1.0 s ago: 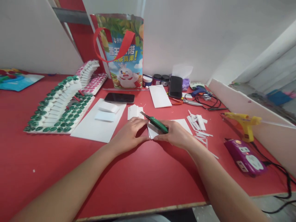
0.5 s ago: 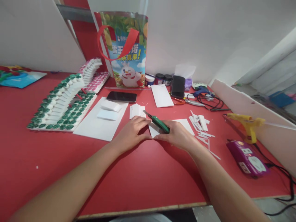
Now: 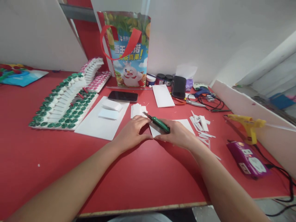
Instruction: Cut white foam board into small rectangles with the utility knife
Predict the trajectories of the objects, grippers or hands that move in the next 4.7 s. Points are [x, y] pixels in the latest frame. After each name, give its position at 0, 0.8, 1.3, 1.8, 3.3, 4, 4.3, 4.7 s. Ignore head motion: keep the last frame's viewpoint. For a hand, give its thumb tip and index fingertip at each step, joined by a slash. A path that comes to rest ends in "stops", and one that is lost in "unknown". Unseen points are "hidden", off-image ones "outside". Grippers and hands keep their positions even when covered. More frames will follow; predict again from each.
green utility knife: [160, 124] [160, 124] [160, 124] [160, 124] [168, 119] [162, 123] stops
small white foam rectangle: [155, 129] [155, 130] [155, 130] [155, 130] [162, 110] stops
small white foam rectangle: hidden hidden hidden [137, 111] [158, 131] stops
left hand: [155, 135]/[153, 124] [152, 132]/[154, 125] [152, 131]/[155, 124] [128, 113]/[134, 113] [163, 141]/[160, 119] [159, 142]/[156, 126] [153, 134]/[154, 124] [153, 131]/[155, 123]
right hand: [157, 137]/[154, 125] [155, 137]/[156, 130] [156, 137]/[157, 132] [156, 137]/[160, 132] [165, 133]/[167, 128] [160, 138]/[156, 127] [158, 138]/[155, 126] [158, 138]/[154, 125]

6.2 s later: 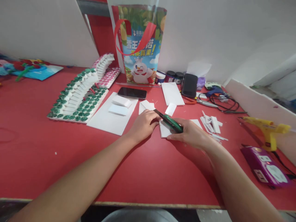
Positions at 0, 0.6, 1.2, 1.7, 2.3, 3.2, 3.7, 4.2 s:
green utility knife: [172, 122] [172, 122] [172, 122] [172, 122] [172, 122] [171, 122] [173, 123] [180, 123]
long white foam board strip: [184, 126] [184, 126] [184, 126] [184, 126] [184, 126] [184, 126] [185, 127] [178, 123]
left hand: [158, 121]/[162, 122] [158, 121]/[162, 122] [158, 121]/[162, 122] [157, 121]/[162, 122] [162, 133]/[167, 126] [163, 137]/[165, 133] [163, 137]/[166, 134] [163, 134]/[165, 130]
right hand: [167, 136]/[165, 126] [167, 137]/[166, 126] [167, 137]/[166, 126] [167, 137]/[165, 125] [167, 137]/[165, 125] [167, 137]/[164, 124] [169, 135]/[164, 124] [183, 132]/[175, 125]

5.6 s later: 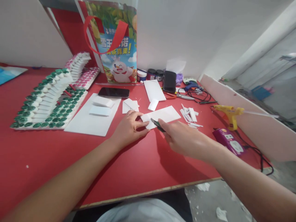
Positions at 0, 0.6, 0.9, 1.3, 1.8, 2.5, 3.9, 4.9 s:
green utility knife: [158, 125] [168, 140] [179, 130] [175, 122] [172, 118] [170, 110] [162, 110] [158, 115]
small white foam rectangle: [148, 121] [147, 121] [141, 114] [133, 107] [123, 107] hidden hidden hidden
small white foam rectangle: hidden hidden [143, 118] [136, 114] [136, 114] [136, 112] [124, 110] [124, 110]
small white foam rectangle: hidden hidden hidden hidden hidden hidden [156, 117] [152, 122]
left hand: [148, 128]/[149, 124] [147, 128]/[149, 124] [141, 122]/[144, 107] [134, 113]/[131, 100] [123, 113]/[124, 94] [139, 120]/[140, 105] [153, 133]/[153, 111] [146, 124]/[149, 113]
right hand: [170, 135]/[160, 125] [181, 152]/[167, 136] [183, 138]/[175, 133] [178, 130]/[173, 125] [173, 126]/[169, 119] [170, 117]/[170, 116] [157, 122]/[160, 115] [155, 129]/[153, 116]

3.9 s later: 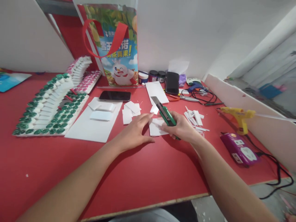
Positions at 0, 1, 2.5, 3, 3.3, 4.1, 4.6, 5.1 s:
green utility knife: [166, 114] [161, 119] [160, 119] [160, 119] [160, 119] [171, 118] [165, 122] [161, 122]
small white foam rectangle: [159, 122] [154, 127] stops
left hand: [156, 139]/[156, 115] [149, 129]/[152, 117] [149, 129]/[150, 126] [151, 128]/[149, 129] [154, 136]/[153, 126] [155, 133]/[152, 130] stops
right hand: [160, 127]/[163, 120] [158, 134]/[156, 120] [158, 134]/[156, 121] [157, 134]/[156, 123] [158, 134]/[157, 123] [172, 126]/[169, 118] [170, 130]/[167, 127] [170, 132]/[164, 128]

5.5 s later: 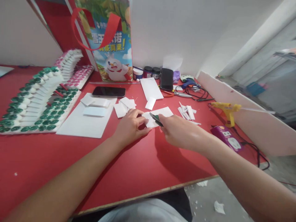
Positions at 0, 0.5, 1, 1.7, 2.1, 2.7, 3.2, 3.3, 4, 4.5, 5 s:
green utility knife: [156, 120] [167, 138] [177, 114] [157, 119] [156, 120] [175, 126] [178, 112] [179, 108] [174, 109] stops
small white foam rectangle: [149, 120] [150, 120] [147, 119] [148, 121] [148, 120] [143, 113] [128, 100] [141, 107] [155, 117] stops
small white foam rectangle: hidden hidden hidden hidden hidden [144, 116] [126, 111] stops
left hand: [150, 127]/[146, 125] [150, 127]/[147, 124] [147, 126]/[147, 116] [149, 128]/[146, 121] [149, 128]/[146, 121] [144, 122]/[142, 110] [131, 106]/[126, 95] [144, 114]/[139, 101] [157, 126]/[155, 116] stops
right hand: [168, 130]/[162, 128] [189, 162]/[169, 136] [178, 124]/[176, 118] [162, 126]/[154, 116] [164, 129]/[155, 124] [179, 135]/[172, 122] [179, 120]/[175, 114] [179, 116]/[176, 113] [171, 116]/[174, 118] [167, 117]/[174, 117] [167, 117]/[174, 118]

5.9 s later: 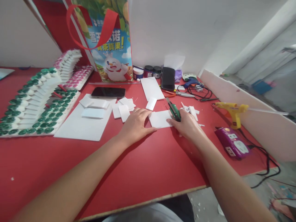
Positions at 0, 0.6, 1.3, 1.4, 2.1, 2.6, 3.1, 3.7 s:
green utility knife: [174, 111] [174, 111] [179, 111] [179, 113] [166, 118] [164, 119] [176, 142] [186, 99]
long white foam board strip: [161, 119] [161, 119] [162, 119] [163, 119] [161, 119] [161, 118] [163, 119] [170, 116]
left hand: [157, 129]/[154, 116] [155, 128]/[154, 120] [157, 128]/[154, 113] [157, 128]/[154, 113] [156, 127]/[154, 121] [156, 127]/[154, 121] [157, 127]/[155, 121] [155, 125]/[155, 107]
right hand: [168, 119]/[175, 119] [168, 119]/[175, 119] [175, 121]/[176, 113] [176, 124]/[173, 112] [172, 127]/[163, 122] [171, 130]/[164, 127] [188, 159]/[173, 138] [181, 109]/[184, 105]

